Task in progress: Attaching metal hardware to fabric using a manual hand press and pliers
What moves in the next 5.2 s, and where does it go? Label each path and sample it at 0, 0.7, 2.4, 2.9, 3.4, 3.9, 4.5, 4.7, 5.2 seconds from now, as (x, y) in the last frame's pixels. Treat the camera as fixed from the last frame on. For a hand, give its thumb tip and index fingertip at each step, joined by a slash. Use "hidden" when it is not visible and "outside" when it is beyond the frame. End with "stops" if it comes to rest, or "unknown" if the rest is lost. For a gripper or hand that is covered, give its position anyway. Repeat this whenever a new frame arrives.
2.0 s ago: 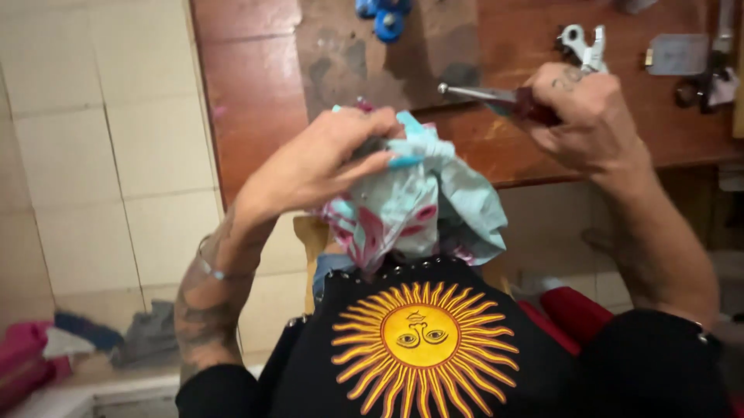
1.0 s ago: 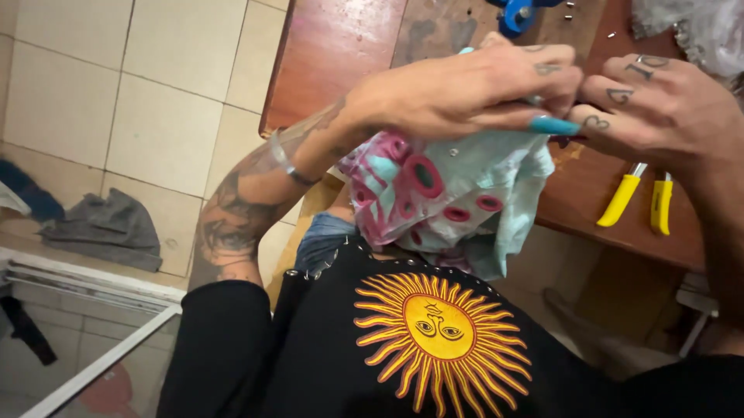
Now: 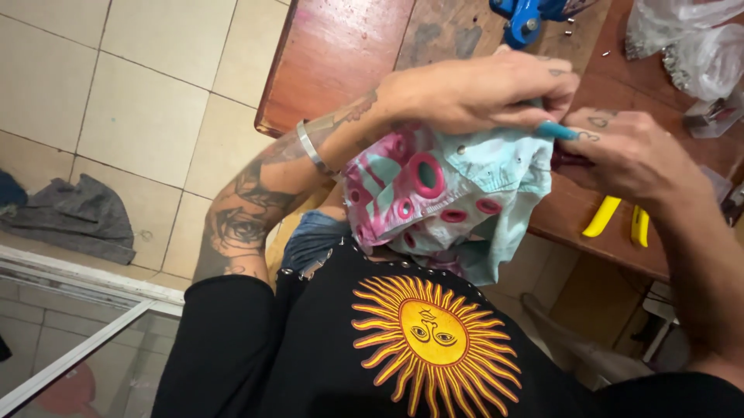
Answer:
turquoise and pink garment with eyelets: (448, 192) (460, 184) (498, 159) (510, 156) (502, 156) (507, 161) (458, 185) (455, 192) (454, 192)
red-handled needle-nose pliers: (566, 156) (531, 186) (583, 143) stops
small silver rivet cap: hidden hidden hidden hidden hidden (549, 131) (538, 159) (534, 167) (527, 185)
left hand: (560, 124)/(539, 118) (474, 169)/(489, 155) (492, 114)/(493, 112) (503, 112)/(504, 109) (513, 105)/(519, 104) (553, 125)/(555, 132) (545, 178)/(515, 176) (539, 178)/(515, 179) (528, 182)/(509, 179)
right hand: (563, 153)/(551, 140) (504, 195)/(523, 202) unknown

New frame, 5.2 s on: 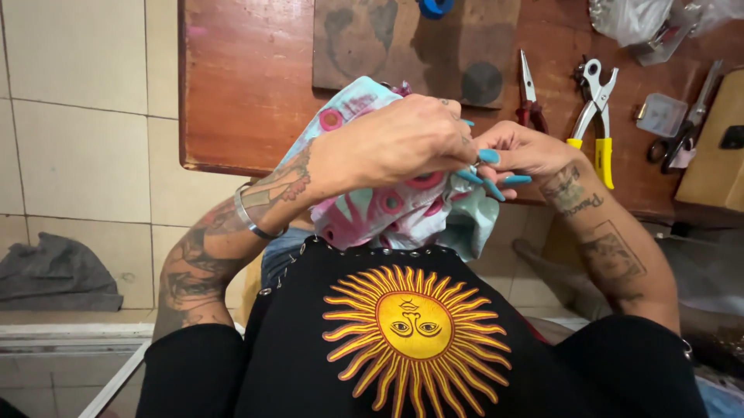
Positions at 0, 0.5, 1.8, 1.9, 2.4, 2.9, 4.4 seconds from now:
turquoise and pink garment with eyelets: (398, 197) (400, 200) (399, 206) (398, 203) (407, 205) (431, 208) (423, 210)
small silver rivet cap: (478, 164) (472, 167) hidden hidden hidden hidden (430, 108)
left hand: (471, 171)/(451, 172) (468, 171)/(447, 174) (448, 181)/(436, 181) (450, 182)/(438, 182) (444, 179)/(447, 178) (426, 237)/(429, 226) (434, 130)/(407, 136)
right hand: (485, 162)/(489, 187) (480, 162)/(486, 186) (455, 182)/(465, 196) (455, 182)/(463, 197) (457, 177)/(458, 193) (461, 192)/(457, 170) (479, 114)/(461, 111)

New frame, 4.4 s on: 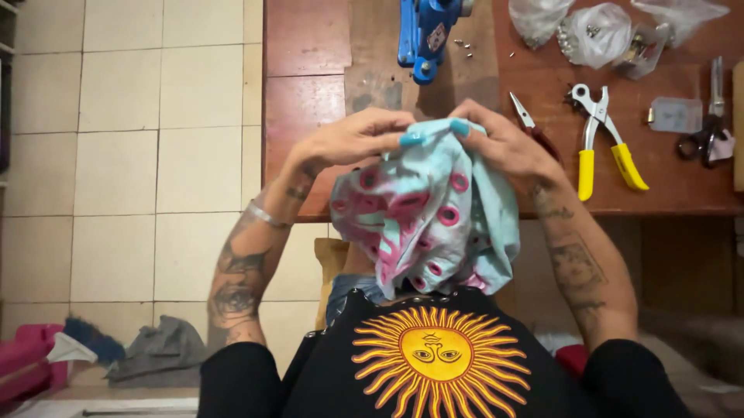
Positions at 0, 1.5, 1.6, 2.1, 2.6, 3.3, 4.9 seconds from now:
turquoise and pink garment with eyelets: (428, 207) (421, 154) (423, 151) (422, 159) (421, 157) (418, 158) (415, 155)
left hand: (413, 140)/(399, 151) (403, 7)/(399, 8) (390, 17)/(386, 22) (416, 43)/(403, 58) (415, 35)/(407, 47) (412, 35)/(403, 52) (419, 63)/(420, 54)
right hand: (454, 130)/(446, 134) (445, 31)/(438, 34) (448, 35)/(445, 32) (447, 36)/(452, 24) (438, 57)/(444, 66) (438, 53)/(449, 67) (597, 3)/(570, 12)

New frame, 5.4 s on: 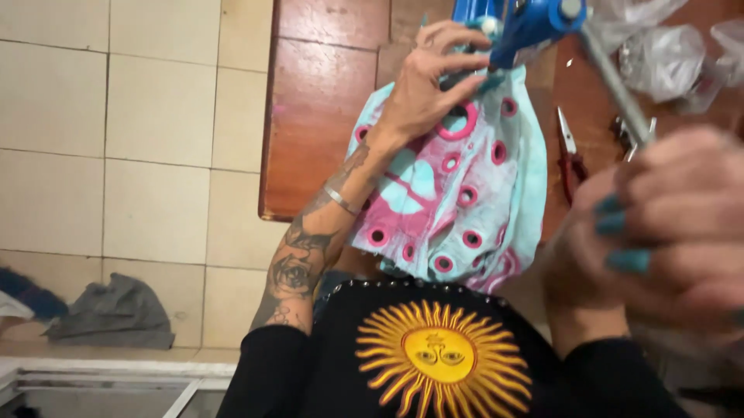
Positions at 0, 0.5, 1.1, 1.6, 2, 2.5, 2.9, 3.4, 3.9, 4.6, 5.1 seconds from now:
turquoise and pink garment with eyelets: (453, 183) (451, 183) (469, 185) (471, 184) (484, 185) (488, 192) (499, 189) (487, 207) (505, 230) (495, 278) (503, 262)
metal lever of the blue hand press: (618, 93) (580, 109) (637, 8) (591, 3) (591, 3) (591, 3) (591, 3) (591, 3) hidden hidden hidden
small silver rivet cap: hidden hidden hidden hidden hidden hidden hidden hidden (534, 128) (509, 181) (490, 188)
left hand: (489, 79)/(495, 66) (491, 78)/(496, 67) (499, 84)/(501, 72) (486, 97)/(491, 19) (488, 89)/(501, 72) (484, 93)/(484, 85) (498, 81)/(503, 87) (483, 128)/(481, 120) (534, 135)/(515, 141) (494, 228)/(471, 214) (482, 214)/(472, 207)
right hand: (696, 213)/(690, 191) (642, 199)/(645, 200) (627, 167)/(616, 147) (538, 59)/(551, 22) (547, 45)/(541, 43) (527, 74)/(530, 48) (541, 77)/(535, 51) (526, 122)/(534, 115) (548, 160)/(563, 126) (524, 164)/(508, 173) (532, 181)/(525, 169)

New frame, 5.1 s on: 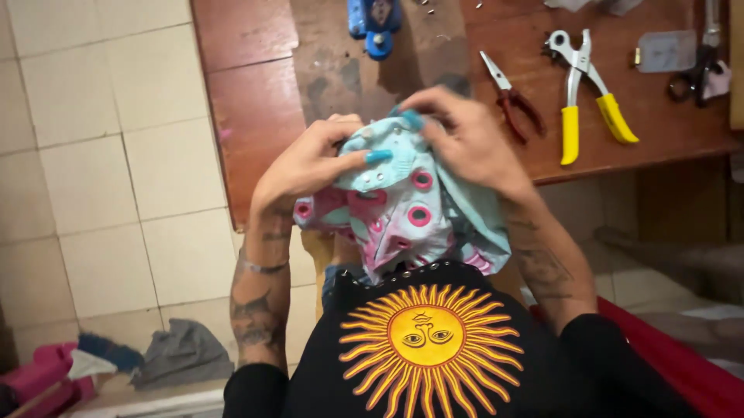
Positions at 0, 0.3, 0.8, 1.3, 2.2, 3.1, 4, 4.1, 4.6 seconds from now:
turquoise and pink garment with eyelets: (405, 200) (393, 191) (393, 191) (393, 191) (393, 191) (393, 191) (393, 191) (393, 191) (381, 213)
red-handled needle-nose pliers: (509, 94) (509, 94) (509, 94) (509, 94) (508, 96) (455, 184) (463, 184) (486, 172) (475, 85)
small silver rivet cap: (367, 135) (355, 115) (355, 115) (355, 115) (355, 115) (355, 115) (355, 115) hidden hidden
small silver stud: hidden hidden hidden (407, 132) (351, 117) (398, 150) (405, 156) (431, 144) (421, 86)
left hand: (378, 162)/(370, 158) (316, 103)/(312, 97) (255, 157)/(264, 162) (405, 159)/(403, 138) (341, 124)/(353, 117) (382, 149)/(392, 138) (377, 146)/(388, 128) (349, 124)/(360, 91) (370, 130)/(365, 132)
right hand: (415, 116)/(408, 108) (492, 9)/outside (433, 10)/(439, 7) (411, 141)/(406, 165) (499, 115)/(517, 114) (453, 209)/(476, 215) (461, 203)/(490, 206) (476, 190)/(499, 193) (489, 87)/(536, 93)

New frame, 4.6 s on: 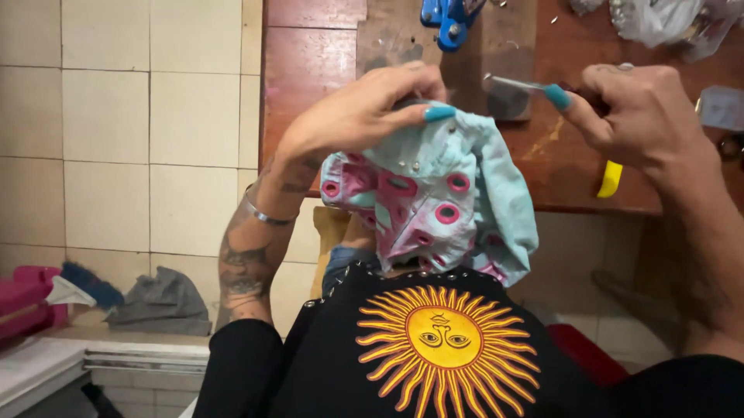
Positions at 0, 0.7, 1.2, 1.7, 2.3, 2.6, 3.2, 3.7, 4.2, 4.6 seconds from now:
turquoise and pink garment with eyelets: (432, 195) (389, 212) (407, 200) (414, 203) (420, 202) (428, 200) (446, 186) (454, 194) (454, 200) (442, 185)
red-handled needle-nose pliers: (544, 91) (497, 121) (492, 128) (485, 137) (524, 118) (540, 110) (569, 96) (567, 90) stops
small silver stud: (487, 80) hidden hidden hidden hidden hidden hidden hidden hidden (451, 124)
left hand: (441, 109)/(433, 111) (457, 120)/(436, 123) (479, 110)/(452, 115) (477, 119)/(460, 126) (421, 158)/(427, 150) (427, 162)/(429, 153) (431, 148)/(430, 140) (435, 184)/(451, 167) (434, 184)/(450, 163) (431, 184)/(444, 169)
right hand: (558, 96)/(604, 112) (492, 129)/(531, 107) (502, 136)/(521, 121) (493, 147)/(520, 144) (492, 150)/(523, 173) (495, 155)/(521, 184) (559, 115)/(591, 105) (475, 140)/(464, 127) (480, 139)/(476, 119) (483, 133)/(486, 129)

